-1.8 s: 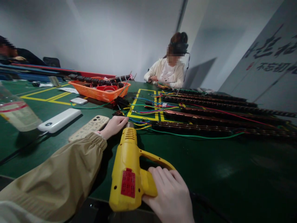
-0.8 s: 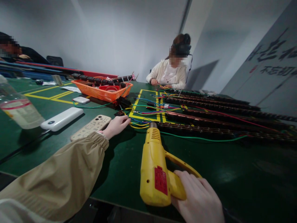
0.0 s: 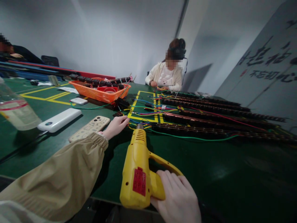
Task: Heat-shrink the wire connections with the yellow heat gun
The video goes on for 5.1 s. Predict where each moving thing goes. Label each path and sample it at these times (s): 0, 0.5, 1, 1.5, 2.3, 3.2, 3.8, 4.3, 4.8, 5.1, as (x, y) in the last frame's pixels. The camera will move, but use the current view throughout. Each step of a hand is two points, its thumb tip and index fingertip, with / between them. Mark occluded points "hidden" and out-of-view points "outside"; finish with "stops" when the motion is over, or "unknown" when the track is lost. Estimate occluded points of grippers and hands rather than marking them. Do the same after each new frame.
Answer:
yellow heat gun: (140, 170) (127, 167) (137, 170) (154, 168) (156, 166) (129, 169) (137, 171) (151, 168) (155, 166) (148, 169)
right hand: (152, 190)/(156, 174) (136, 183)/(145, 171) (151, 180)/(155, 173) (170, 180)/(170, 172) (172, 181)/(172, 172) (139, 184)/(147, 174) (152, 182)/(156, 174) (166, 180)/(167, 173) (172, 180)/(171, 173) (163, 182)/(164, 173)

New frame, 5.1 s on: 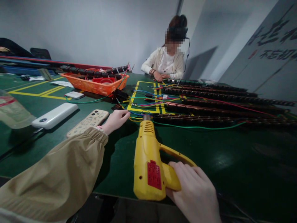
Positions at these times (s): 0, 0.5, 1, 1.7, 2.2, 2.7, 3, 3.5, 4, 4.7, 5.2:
yellow heat gun: (151, 162) (141, 164) (141, 163) (129, 157) (142, 157) (152, 159) (152, 158) (153, 159) (152, 158) (128, 151) (125, 150)
left hand: (130, 113)/(126, 120) (129, 116)/(131, 110) (132, 114)/(131, 113) (129, 110)/(130, 110) (128, 111)/(130, 110) (129, 111)/(130, 109) (129, 111)/(130, 110) (128, 110)/(130, 109) (128, 110)/(128, 111) stops
right hand: (168, 174)/(168, 165) (155, 177)/(160, 166) (156, 179)/(160, 166) (144, 175)/(148, 161) (157, 170)/(160, 162) (169, 173)/(170, 164) (169, 173)/(170, 164) (174, 182)/(177, 163) (174, 185)/(178, 168) (146, 173)/(152, 159) (142, 173)/(149, 157)

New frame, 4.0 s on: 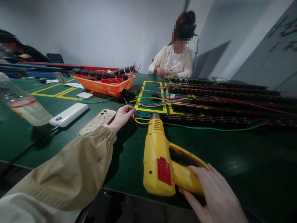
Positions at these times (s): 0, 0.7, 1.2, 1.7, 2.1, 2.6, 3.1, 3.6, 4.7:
yellow heat gun: (161, 159) (136, 150) (133, 149) (140, 152) (152, 155) (155, 155) (147, 153) (139, 149) (143, 152)
right hand: (184, 187)/(188, 170) (154, 173)/(160, 159) (150, 173)/(157, 157) (159, 177)/(165, 158) (174, 182)/(177, 159) (177, 185)/(181, 163) (168, 181)/(172, 164) (156, 174)/(162, 159) (164, 176)/(168, 160)

